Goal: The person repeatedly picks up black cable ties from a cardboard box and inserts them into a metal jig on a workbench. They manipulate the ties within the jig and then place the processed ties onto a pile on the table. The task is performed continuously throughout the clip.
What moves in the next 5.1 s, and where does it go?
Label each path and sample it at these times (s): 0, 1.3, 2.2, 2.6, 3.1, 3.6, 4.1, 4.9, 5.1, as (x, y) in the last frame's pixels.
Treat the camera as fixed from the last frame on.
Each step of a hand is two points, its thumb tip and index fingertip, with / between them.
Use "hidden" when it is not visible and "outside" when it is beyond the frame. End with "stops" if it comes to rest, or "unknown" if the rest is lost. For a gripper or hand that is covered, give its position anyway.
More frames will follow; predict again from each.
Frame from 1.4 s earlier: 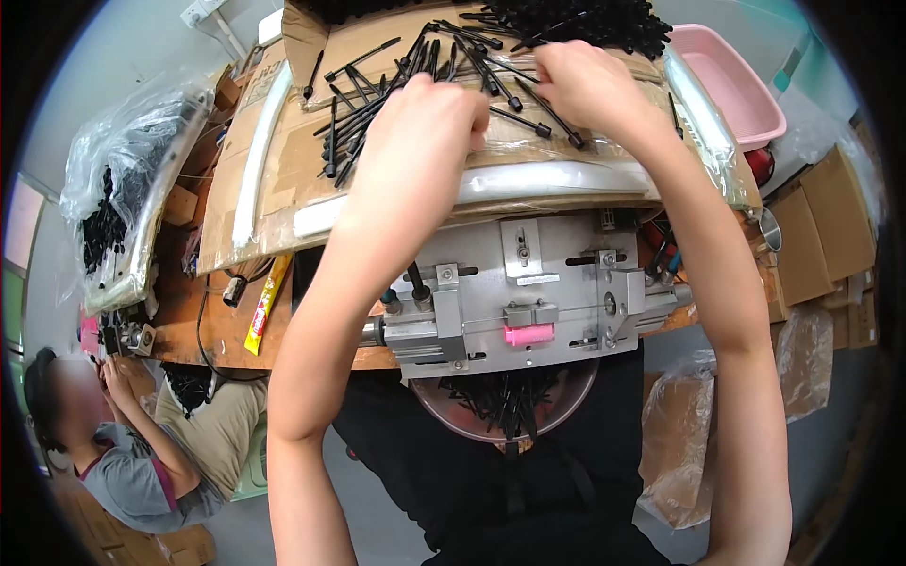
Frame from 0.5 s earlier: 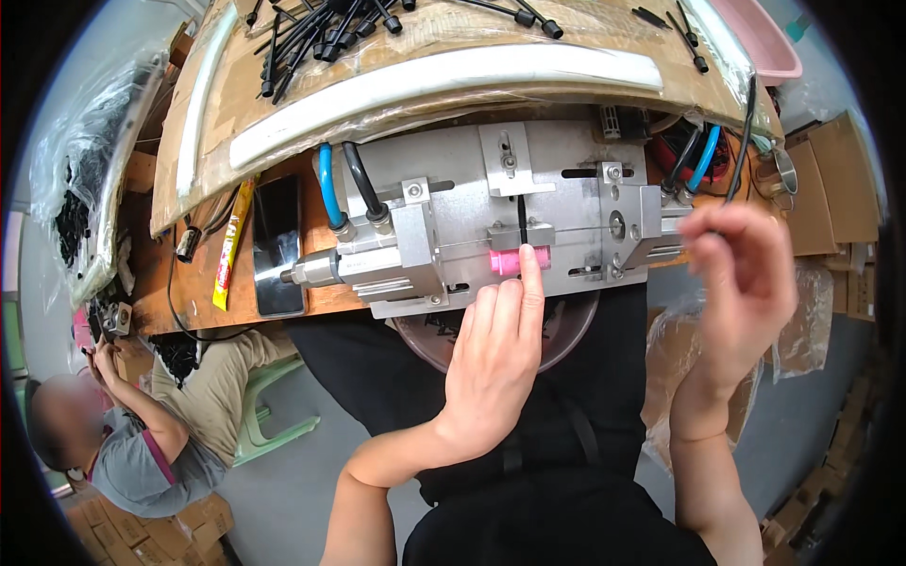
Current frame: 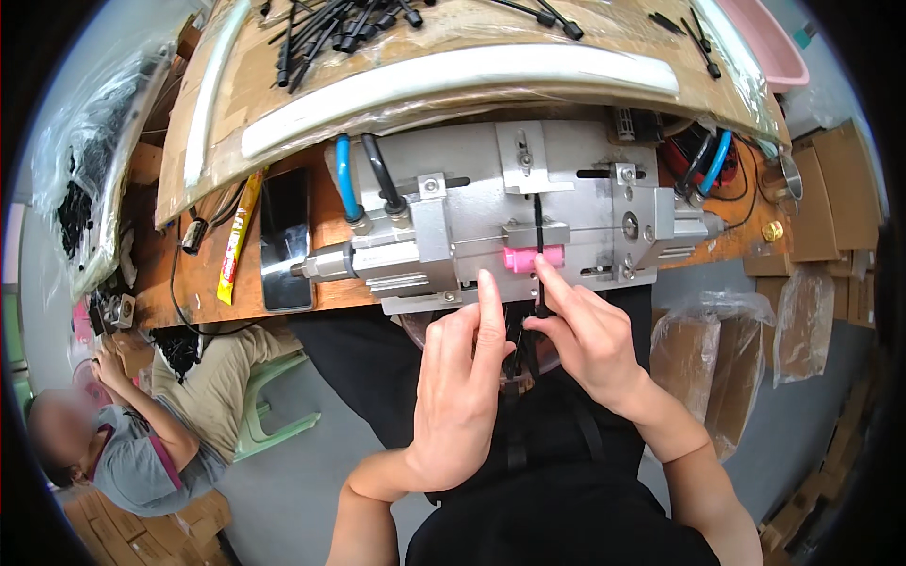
black cable tie: hidden outside (539, 224) (540, 250) hidden hidden hidden hidden hidden
black cable tie: hidden outside (779, 99) (593, 244) (543, 246) hidden hidden hidden hidden
black cable tie: hidden hidden hidden hidden (531, 5) (515, 5) (507, 31) (529, 230) (540, 225)
black cable tie: hidden hidden hidden hidden hidden outside (614, 1) (745, 82) (767, 103)
left hand: (494, 349)/(494, 272) (470, 35)/(468, 19) (528, 314)/(541, 247) (527, 332)/(526, 258) (475, 258)/(488, 162) (454, 5)/outside (426, 30)/(439, 6) (528, 321)/(534, 262) (530, 313)/(546, 248)
right hand: (533, 320)/(541, 255) outside (793, 190)/(781, 138) (580, 321)/(596, 273) (554, 318)/(558, 249) outside unknown

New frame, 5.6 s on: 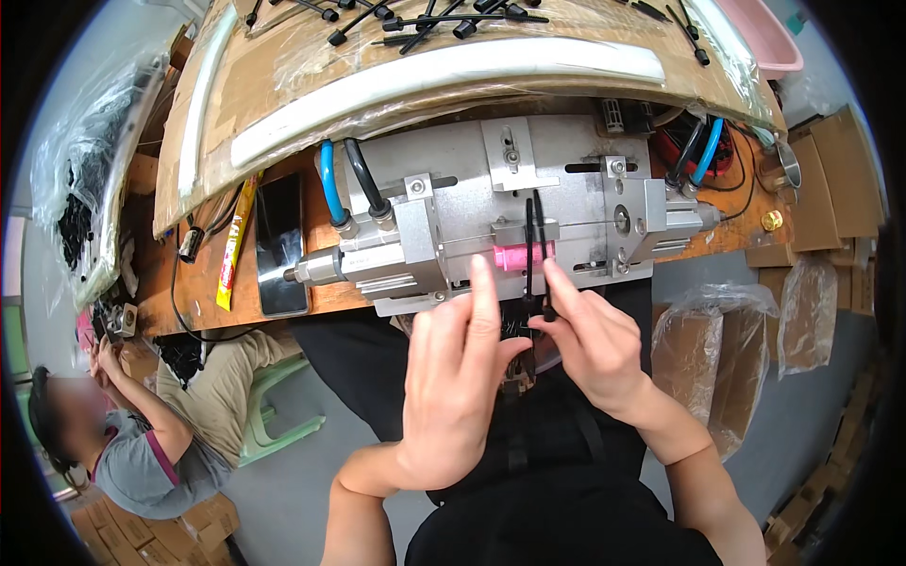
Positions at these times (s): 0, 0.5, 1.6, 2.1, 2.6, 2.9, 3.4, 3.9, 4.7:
black cable tie: hidden hidden (348, 78) (532, 217) hidden hidden hidden hidden hidden
black cable tie: hidden hidden hidden (778, 48) (524, 240) (523, 249) hidden hidden hidden
black cable tie: (360, 18) (360, 18) (360, 18) (360, 18) (347, 23) (322, 54) (511, 235) hidden hidden
left hand: (516, 342)/(492, 256) (496, 350)/(467, 270) (351, 203)/(335, 130) (528, 316)/(534, 246) (316, 54)/(323, 44) (280, 110)/(291, 100) (504, 331)/(512, 263) (520, 324)/(522, 250) (359, 46)/(357, 10)
right hand: (541, 314)/(554, 254) (530, 313)/(538, 258) outside (768, 145)/(763, 110) (530, 317)/(526, 260) (544, 286)/(531, 210) outside (603, 284)/(624, 227) (541, 66)/(522, 28)

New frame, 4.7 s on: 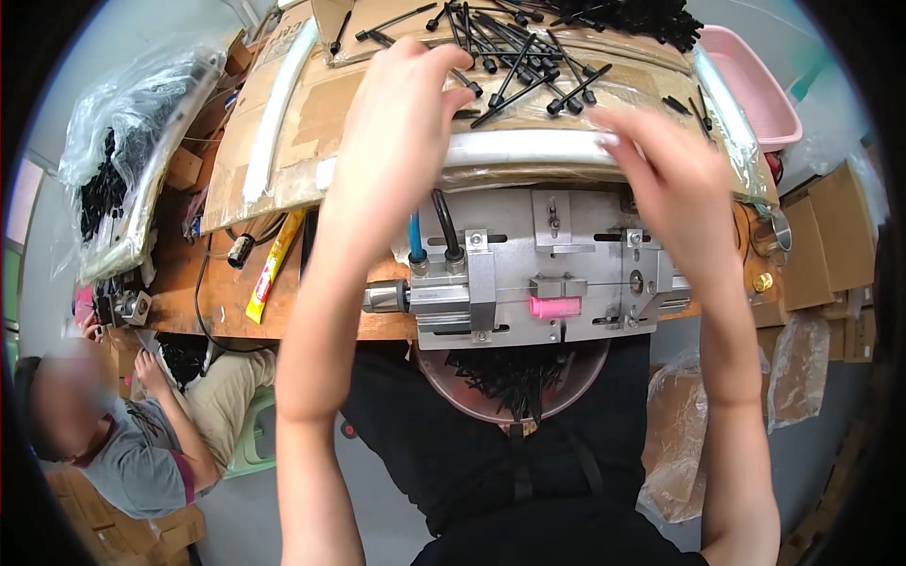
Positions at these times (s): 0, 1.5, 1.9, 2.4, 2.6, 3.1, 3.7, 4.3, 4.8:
black cable tie: (464, 81) (562, 292) hidden hidden hidden hidden hidden hidden hidden
black cable tie: (580, 88) (608, 300) (565, 294) hidden hidden hidden hidden hidden hidden
black cable tie: hidden hidden hidden hidden hidden (469, 147) (556, 276) hidden hidden
black cable tie: hidden hidden hidden (557, 97) (565, 100) (518, 93) (719, 180) (564, 292) hidden
black cable tie: hidden hidden hidden hidden hidden (369, 100) (369, 100) (335, 85) (336, 94)
left hand: (459, 107)/(463, 74) (539, 380)/(555, 320) (502, 383)/(516, 312) (447, 85)/(445, 71) (428, 94)/(438, 71) (451, 267)/(474, 230) (537, 365)/(557, 300) (317, 140)/(329, 125) (310, 142)/(321, 120)
right hand: (602, 157)/(594, 125) (592, 356)/(614, 306) (557, 364)/(563, 305) (571, 64)/(563, 53) (607, 93)/(607, 82) (563, 103)/(556, 98) (683, 277)/(695, 239) (557, 362)/(564, 305) (586, 55)/(578, 49)

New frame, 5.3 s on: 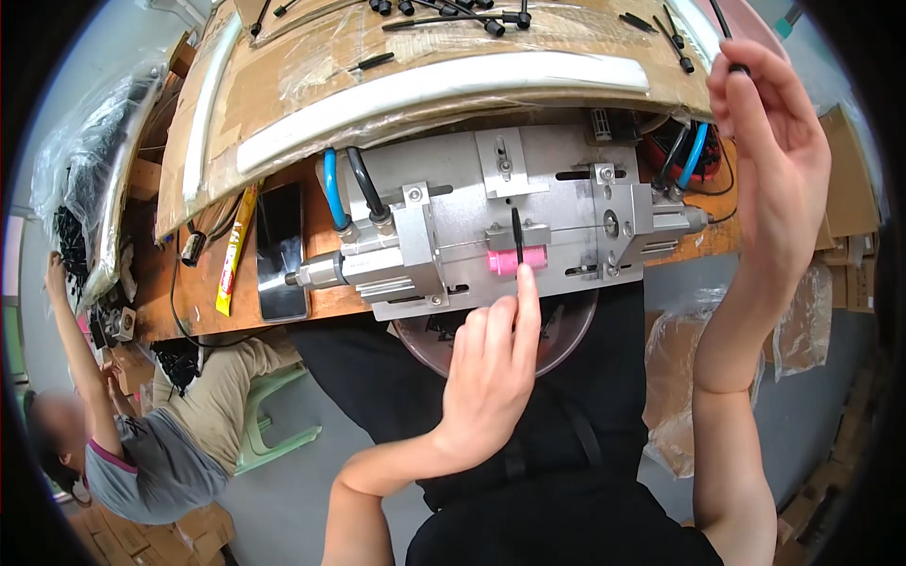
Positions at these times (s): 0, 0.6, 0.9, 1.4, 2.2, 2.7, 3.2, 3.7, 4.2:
black cable tie: (517, 235) (532, 257) hidden hidden hidden hidden hidden hidden hidden
black cable tie: (722, 21) (548, 246) (524, 241) (529, 256) hidden hidden hidden hidden hidden
black cable tie: (524, 11) (533, 6) (537, 4) (480, 211) (526, 252) hidden hidden hidden hidden
black cable tie: hidden hidden hidden (513, 8) (536, 254) (527, 246) hidden hidden hidden
black cable tie: hidden hidden hidden hidden hidden (470, 53) (526, 274) (520, 228) hidden
left hand: (504, 327)/(516, 262) (530, 98)/(547, 40) (530, 25)/(493, 15) (485, 317)/(494, 243) (522, 46)/(502, 14) (455, 163)/(469, 116) (522, 350)/(544, 283) (513, 325)/(525, 252) (504, 7)/outside
right hand: (739, 80)/(721, 47) (546, 325)/(552, 263) (525, 319)/(526, 255) (527, 5)/outside (537, 325)/(540, 267) (572, 242)/(578, 176) outside (585, 4)/outside outside

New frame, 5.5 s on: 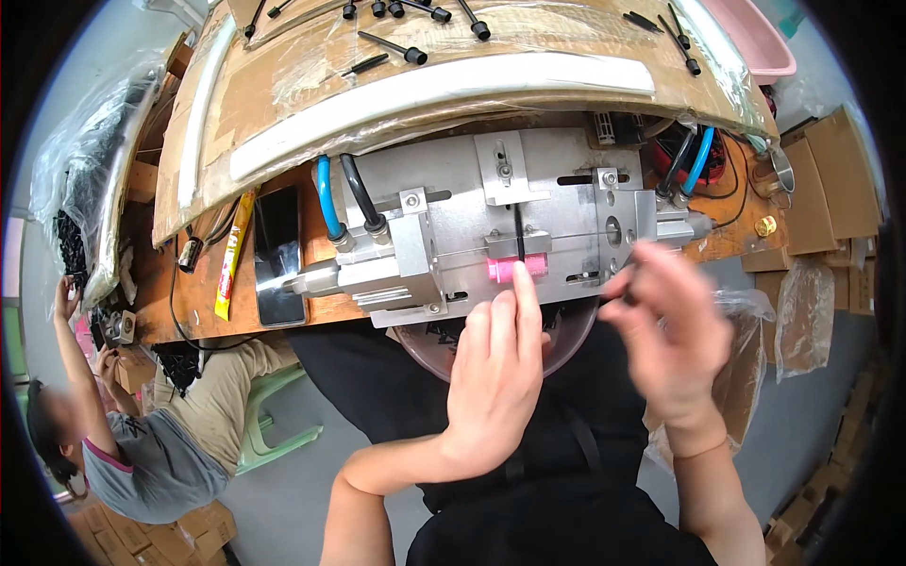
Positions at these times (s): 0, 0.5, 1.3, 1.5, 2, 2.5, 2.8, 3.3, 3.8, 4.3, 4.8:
black cable tie: (628, 290) (529, 249) hidden hidden hidden hidden hidden hidden hidden hidden hidden
black cable tie: (392, 47) (392, 47) (390, 60) (390, 65) (529, 230) (555, 323) (540, 258) (525, 231) hidden hidden hidden
small black brush tip: (367, 64) (367, 64) (598, 18) (617, 56) (570, 179) (567, 305) hidden hidden hidden hidden hidden
left hand: (527, 335)/(521, 265) (497, 359)/(475, 289) (448, 43)/(419, 33) (408, 128)/(388, 113) (527, 319)/(541, 254) (521, 391)/(557, 320) (540, 362)/(542, 295) (528, 324)/(523, 256) (543, 359)/(539, 327) (558, 379)/(566, 334) (581, 384)/(591, 350)
right hand: (612, 301)/(634, 255) (534, 328)/(526, 267) (596, 23)/(595, 13) (611, 48)/(603, 50) (579, 152)/(558, 154) (566, 249)/(558, 252) (599, 231)/(584, 228) (672, 219)/(653, 218) outside outside outside

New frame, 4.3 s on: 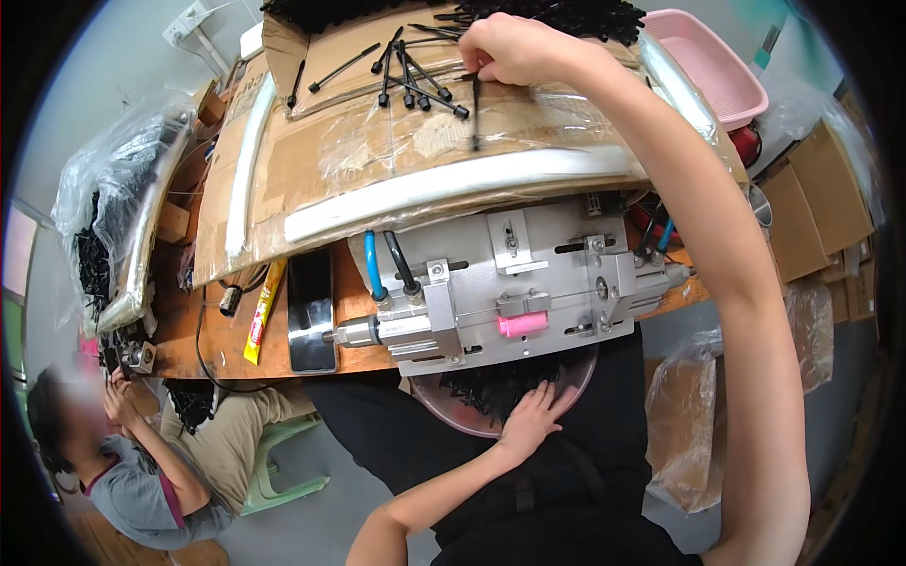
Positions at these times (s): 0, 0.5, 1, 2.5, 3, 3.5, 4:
black cable tie: (655, 120) (655, 120) hidden (526, 295) (523, 323) hidden hidden
black cable tie: (344, 67) (344, 67) (344, 67) (344, 67) (344, 67) (372, 86) (381, 124)
black cable tie: hidden hidden hidden hidden hidden (462, 89) (408, 108)
left hand: (561, 424)/(567, 383) (582, 425)/(589, 393) (651, 149)/(650, 131) (533, 373)/(532, 318) (431, 258)/(450, 191) (338, 127)/(350, 115) (383, 175)/(385, 130)
right hand: (485, 71)/(480, 64) (611, 49)/(602, 39) (673, 118)/(674, 111) (615, 280)/(600, 290) (477, 83)/(465, 74) (464, 75)/(458, 67) (458, 103)/(458, 90)

